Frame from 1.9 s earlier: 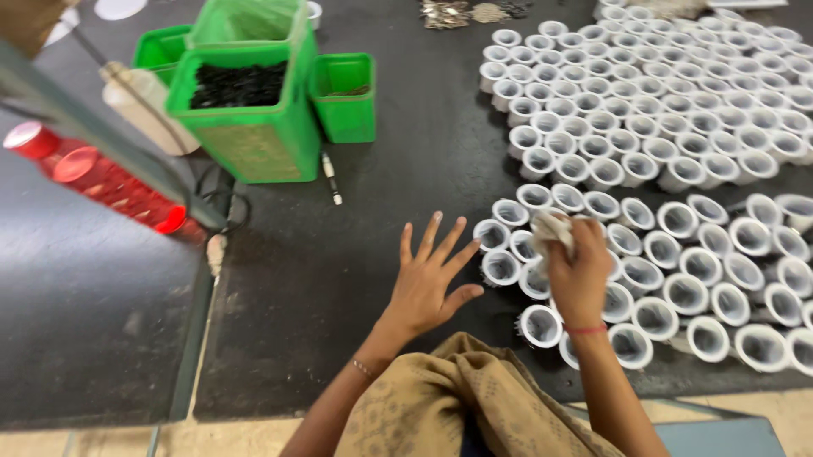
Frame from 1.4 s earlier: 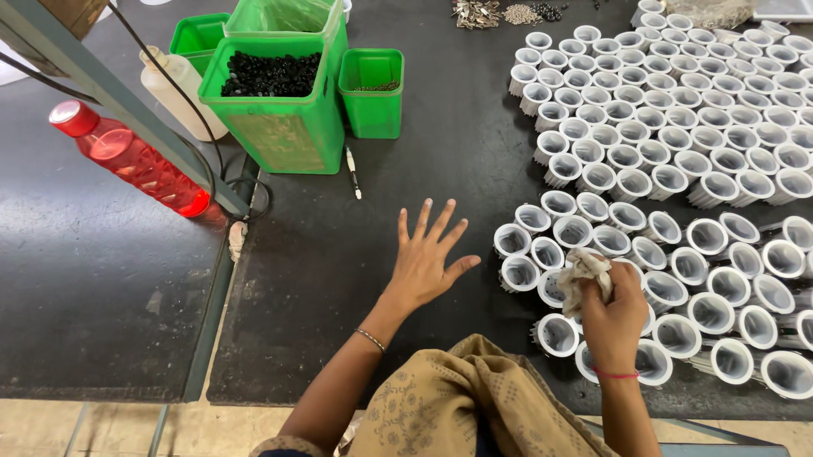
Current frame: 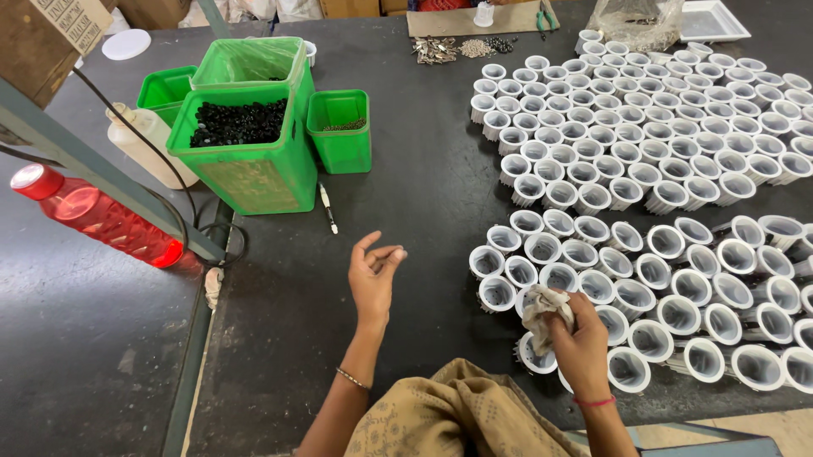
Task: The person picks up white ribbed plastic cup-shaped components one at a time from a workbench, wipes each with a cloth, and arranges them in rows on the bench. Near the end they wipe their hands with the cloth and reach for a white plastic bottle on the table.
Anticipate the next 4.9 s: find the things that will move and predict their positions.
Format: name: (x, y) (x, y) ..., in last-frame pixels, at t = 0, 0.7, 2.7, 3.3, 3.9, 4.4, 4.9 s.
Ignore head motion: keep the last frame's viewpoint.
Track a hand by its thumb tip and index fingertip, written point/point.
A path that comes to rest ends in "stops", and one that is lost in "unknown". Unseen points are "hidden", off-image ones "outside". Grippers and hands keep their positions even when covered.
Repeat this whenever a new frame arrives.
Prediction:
crumpled off-white cloth: (544, 311) (616, 359) outside outside outside outside (687, 357)
left hand: (399, 251)/(381, 234) (435, 256)/(453, 255) (487, 342)/(492, 331) (478, 340)/(483, 331) (525, 347)/(544, 340) (604, 337)/(655, 330) (603, 345)/(655, 327)
right hand: (552, 317)/(550, 293) (621, 356)/(623, 338) outside outside outside unknown

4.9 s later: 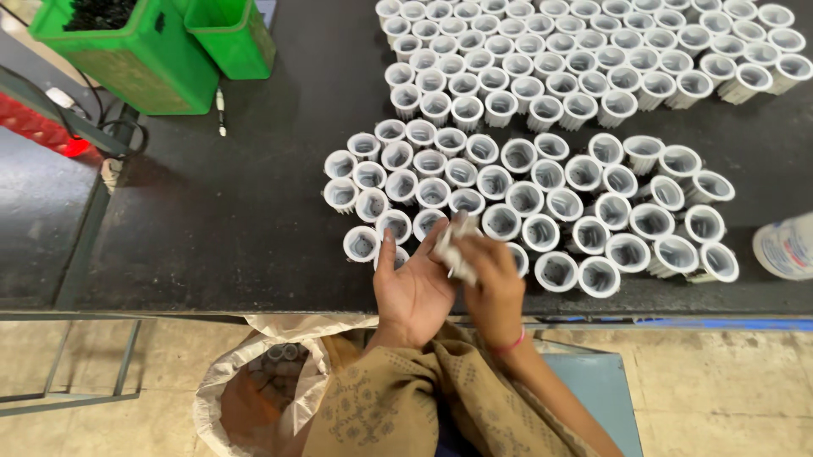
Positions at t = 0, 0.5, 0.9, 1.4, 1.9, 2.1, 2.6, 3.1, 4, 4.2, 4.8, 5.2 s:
crumpled off-white cloth: (455, 246) (474, 238) (503, 224) (475, 237) (483, 227) (480, 236) (491, 223) (483, 238) (473, 238) (454, 252) (460, 266) (483, 259)
left hand: (388, 233)/(446, 223) (390, 231)/(448, 220) (390, 237)/(449, 224) (390, 232)/(453, 219) (388, 236)/(452, 221) (386, 237)/(444, 221) (411, 263)/(434, 209) (390, 245)/(441, 216) (380, 231)/(450, 221) (386, 232)/(457, 221) (392, 241)/(461, 231) (401, 241)/(470, 235)
right hand: (472, 259)/(461, 231) (482, 252)/(478, 220) (508, 235)/(508, 209) (485, 245)/(480, 215) (483, 234)/(486, 212) (480, 245)/(480, 219) (493, 236)/(495, 212) (490, 244)/(490, 220) (483, 256)/(479, 226) (467, 265)/(457, 237) (475, 274)/(463, 249) (492, 273)/(485, 244)

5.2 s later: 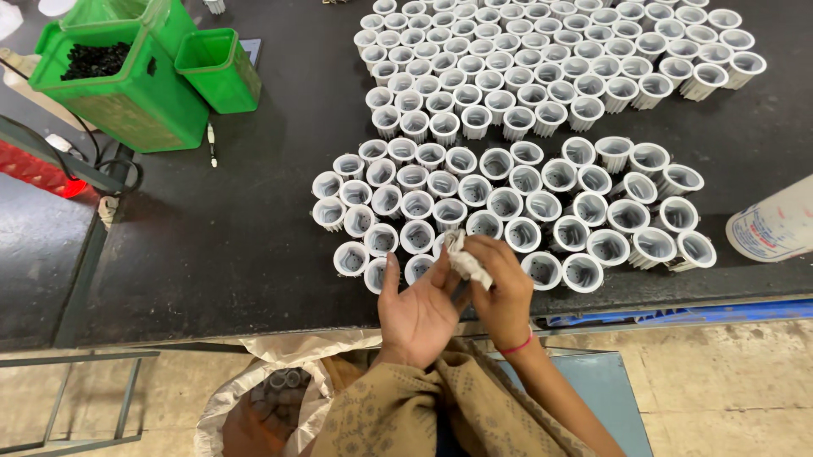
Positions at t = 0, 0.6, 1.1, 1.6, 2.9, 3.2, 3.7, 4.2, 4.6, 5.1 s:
crumpled off-white cloth: (466, 263) (478, 269) (486, 283) (482, 254) (498, 249) (504, 250) (500, 249) (501, 252) (531, 244) (528, 263)
left hand: (387, 252)/(453, 241) (414, 295)/(424, 238) (447, 318)/(441, 243) (402, 253)/(453, 229) (418, 250)/(488, 251) (425, 260)/(484, 247) (397, 241)/(467, 234) (423, 254)/(489, 257) (444, 287)/(470, 241) (468, 329)/(454, 287)
right hand: (477, 276)/(466, 247) (481, 278)/(480, 253) (495, 269)/(480, 261) (476, 263)/(476, 246) (484, 259)/(487, 256) (512, 244)/(492, 251) (500, 254)/(487, 247) (494, 260)/(480, 271) (555, 236)/(524, 232) (537, 251)/(508, 251)

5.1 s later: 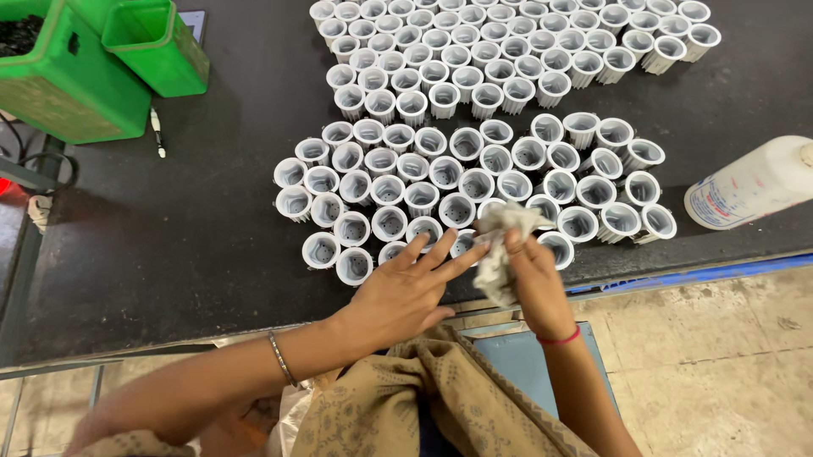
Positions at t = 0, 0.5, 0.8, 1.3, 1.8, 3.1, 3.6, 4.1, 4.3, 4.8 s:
crumpled off-white cloth: (502, 245) (491, 284) (506, 257) (496, 251) (500, 248) (479, 226) (487, 226) (485, 230) stops
left hand: (445, 315)/(429, 273) (411, 312)/(436, 280) (410, 304)/(415, 295) (468, 349)/(446, 329) (480, 344)/(462, 318) (482, 302)/(482, 277) (489, 309)/(488, 285) (483, 307)/(481, 295) (481, 305)/(484, 284) (482, 301)/(490, 278)
right hand: (510, 233)/(482, 234) (486, 266)/(474, 277) (507, 247)/(484, 257) (498, 263)/(498, 281) (509, 245)/(496, 230) (497, 225)/(481, 217) (494, 228)/(479, 223) (485, 238)/(471, 222) stops

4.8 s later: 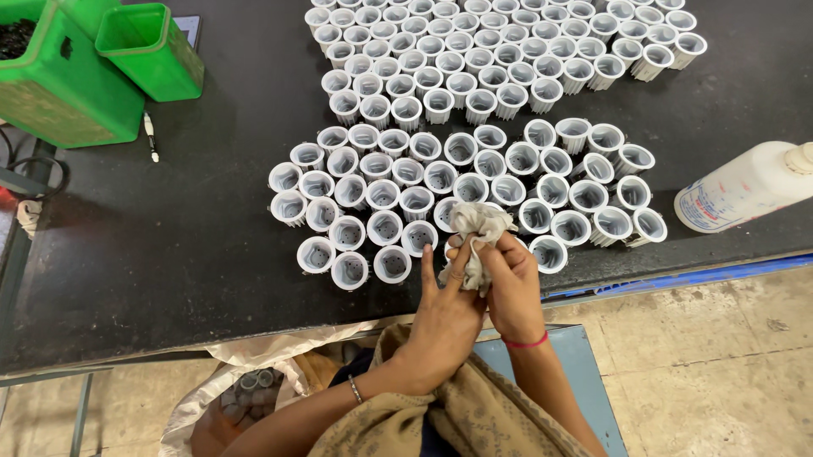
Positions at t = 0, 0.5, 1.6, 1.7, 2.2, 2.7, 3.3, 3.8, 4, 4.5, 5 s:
crumpled off-white cloth: (476, 236) (477, 236) (492, 237) (492, 236) (513, 237) (485, 238) (492, 226) (489, 240) (494, 228) (497, 219) (549, 241)
left hand: (477, 305)/(485, 282) (477, 314)/(486, 291) (519, 357)/(502, 337) (519, 356)/(502, 338) (494, 326)/(478, 309) (498, 338)/(489, 316) (491, 328)/(487, 308) (492, 327)/(495, 306) (490, 325)/(489, 308) (487, 325)/(489, 311) (497, 328)/(491, 309)
right hand: (481, 244)/(467, 227) (472, 249)/(462, 234) (503, 244)/(483, 242) (510, 240)/(487, 241) (519, 245)/(511, 232) (488, 253)/(492, 229) (489, 245)/(492, 227) (495, 250)/(492, 225) (498, 245)/(497, 223) (505, 235)/(507, 220) (576, 234)/(573, 220)

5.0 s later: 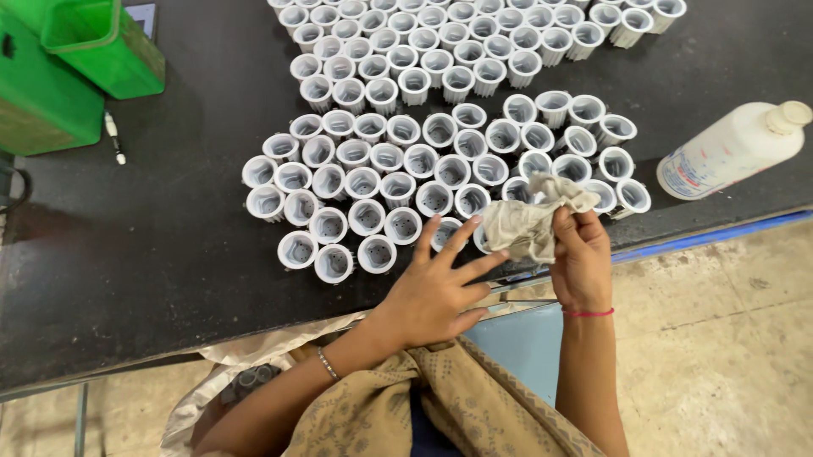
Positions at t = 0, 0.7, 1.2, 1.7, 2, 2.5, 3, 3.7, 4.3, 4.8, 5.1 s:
crumpled off-white cloth: (533, 220) (519, 261) (501, 257) (740, 195) (791, 106) (780, 119) outside (715, 194) (786, 108) (607, 197) (499, 251)
white plastic bottle with printed label: (729, 151) (729, 151) (729, 151) (729, 151) (729, 151) (723, 149) (780, 114) outside (731, 143) (690, 156) (690, 156)
left hand: (485, 311)/(478, 293) (498, 227)/(487, 213) (496, 224)/(479, 224) (489, 280)/(488, 261) (472, 283)/(474, 272) (453, 283)/(455, 275) (439, 280)/(441, 271) (415, 289)/(419, 277) (417, 261)/(429, 235) (470, 309)/(466, 295) (468, 315)/(458, 303)
right hand: (560, 211)/(556, 197) (519, 230)/(501, 220) (523, 246)/(508, 239) (741, 185)/(756, 183) (785, 131)/outside (756, 132)/(779, 116) outside (774, 188)/(763, 170) (774, 113)/(790, 95) unknown

